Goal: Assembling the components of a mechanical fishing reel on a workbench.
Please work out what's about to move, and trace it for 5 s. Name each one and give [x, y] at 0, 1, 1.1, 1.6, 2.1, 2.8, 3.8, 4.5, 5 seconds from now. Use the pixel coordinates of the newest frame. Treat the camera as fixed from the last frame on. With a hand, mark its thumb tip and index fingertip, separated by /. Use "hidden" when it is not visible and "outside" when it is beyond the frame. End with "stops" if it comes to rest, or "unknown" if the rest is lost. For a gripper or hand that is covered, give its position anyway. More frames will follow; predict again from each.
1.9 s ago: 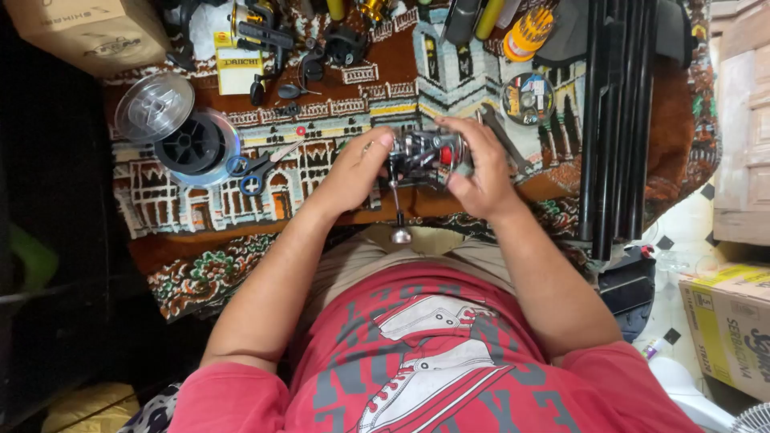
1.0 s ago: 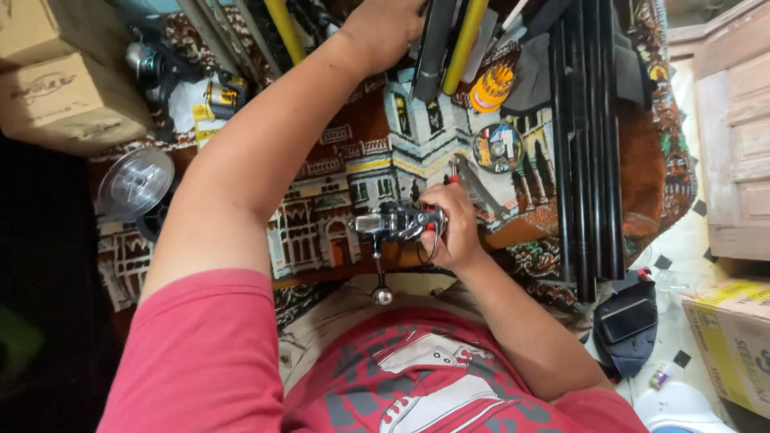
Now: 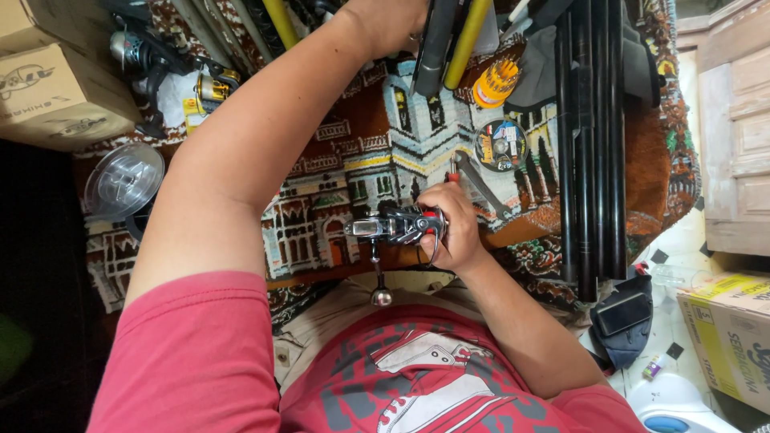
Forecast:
left hand: [413, 48]/[407, 30] [424, 46]/[423, 34] [424, 47]/[423, 36] [419, 47]/[415, 32] [366, 117]/[371, 88] [357, 207]/[374, 206] [349, 198]/[363, 217] [353, 208]/[361, 225] [351, 208]/[361, 223]
right hand: [423, 236]/[418, 208] [423, 243]/[419, 203] [424, 245]/[419, 202] [421, 244]/[418, 203] [422, 232]/[418, 202] [406, 224]/[406, 201] [410, 239]/[420, 234] [422, 211]/[426, 206] [417, 222]/[417, 211]

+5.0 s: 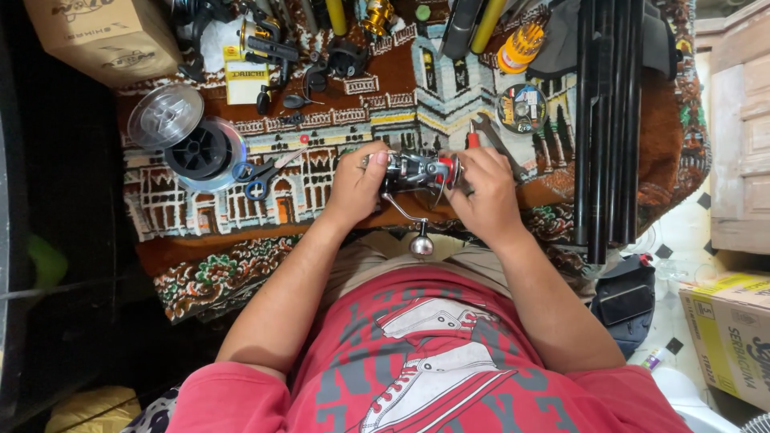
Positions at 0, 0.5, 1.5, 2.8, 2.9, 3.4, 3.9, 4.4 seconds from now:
left hand: [382, 153]/[388, 172] [381, 150]/[388, 171] [382, 154]/[394, 170] [388, 157]/[395, 171] [386, 156]/[395, 169] [388, 158]/[396, 170] [393, 167]/[393, 172] [387, 161]/[396, 179]
right hand: [442, 174]/[442, 163] [434, 199]/[442, 195] [458, 154]/[448, 149] [462, 145]/[448, 143] [453, 158]/[447, 155] [440, 208]/[449, 205] [457, 147]/[455, 144] [453, 161]/[447, 146]

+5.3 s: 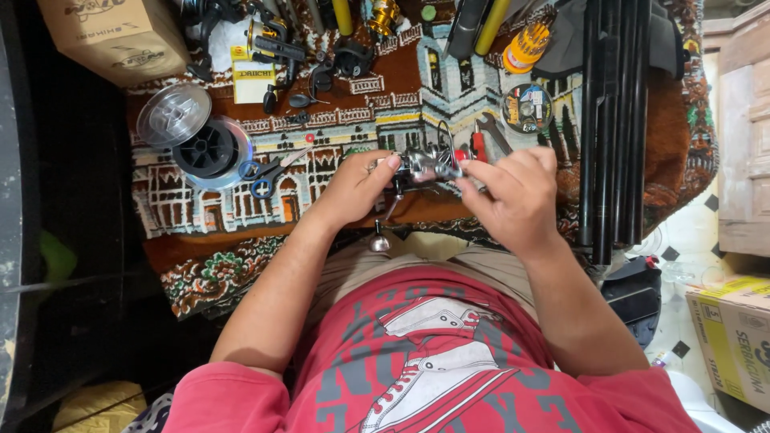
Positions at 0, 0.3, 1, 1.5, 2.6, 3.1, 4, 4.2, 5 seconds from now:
left hand: [392, 159]/[401, 174] [394, 163]/[396, 183] [393, 164]/[400, 176] [397, 164]/[389, 190] [393, 164]/[388, 188] [393, 164]/[389, 189] [398, 170]/[394, 188] [398, 170]/[396, 187] [396, 168]/[402, 172]
right hand: [459, 174]/[460, 167] [465, 128]/[456, 131] [448, 201]/[457, 195] [462, 135]/[456, 132] [456, 132]/[459, 132] [441, 185]/[454, 186] [452, 170]/[460, 171] [449, 198]/[456, 200] [450, 167]/[450, 164]

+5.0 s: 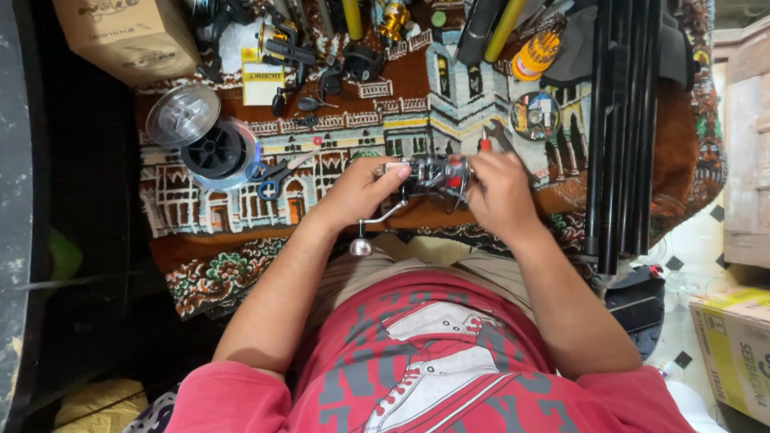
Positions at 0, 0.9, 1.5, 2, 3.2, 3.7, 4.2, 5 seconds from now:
left hand: [403, 172]/[409, 176] [405, 174]/[407, 184] [402, 172]/[406, 185] [402, 175]/[404, 189] [402, 173]/[405, 186] [401, 171]/[405, 187] [402, 173]/[407, 185] [405, 174]/[403, 191]
right hand: [458, 173]/[457, 170] [467, 147]/[462, 147] [459, 207]/[468, 206] [466, 141]/[460, 142] [464, 157]/[458, 156] [455, 205]/[469, 202] [465, 137]/[460, 140] [469, 173]/[472, 163]

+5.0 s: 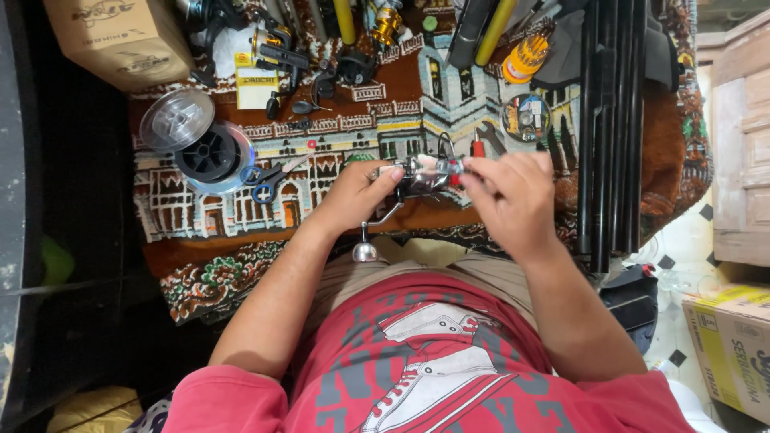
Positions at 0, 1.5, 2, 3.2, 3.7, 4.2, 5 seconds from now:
right hand: [461, 173]/[463, 163] [467, 139]/[465, 141] [454, 177]/[459, 181] [451, 195]/[459, 196] [461, 196]/[474, 185] [463, 143]/[454, 141] [453, 204]/[466, 202]

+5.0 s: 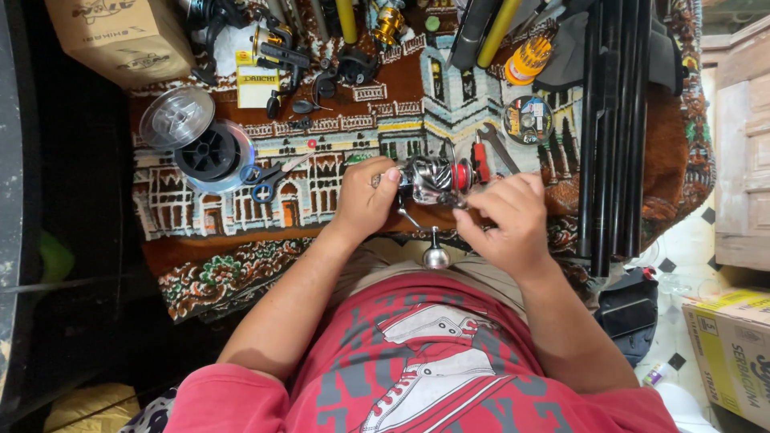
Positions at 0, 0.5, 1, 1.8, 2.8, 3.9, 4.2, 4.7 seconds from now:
left hand: [393, 166]/[391, 191] [396, 168]/[389, 188] [394, 171]/[390, 187] [399, 177]/[391, 187] [398, 178]/[391, 189] [398, 175]/[391, 186] [398, 178]/[390, 186] [400, 181]/[390, 190]
right hand: [452, 206]/[465, 204] [461, 141]/[451, 140] [446, 212]/[457, 207] [451, 204]/[455, 203] [455, 192]/[463, 199] [446, 208]/[458, 210] [458, 208]/[465, 202] [458, 152]/[447, 150]

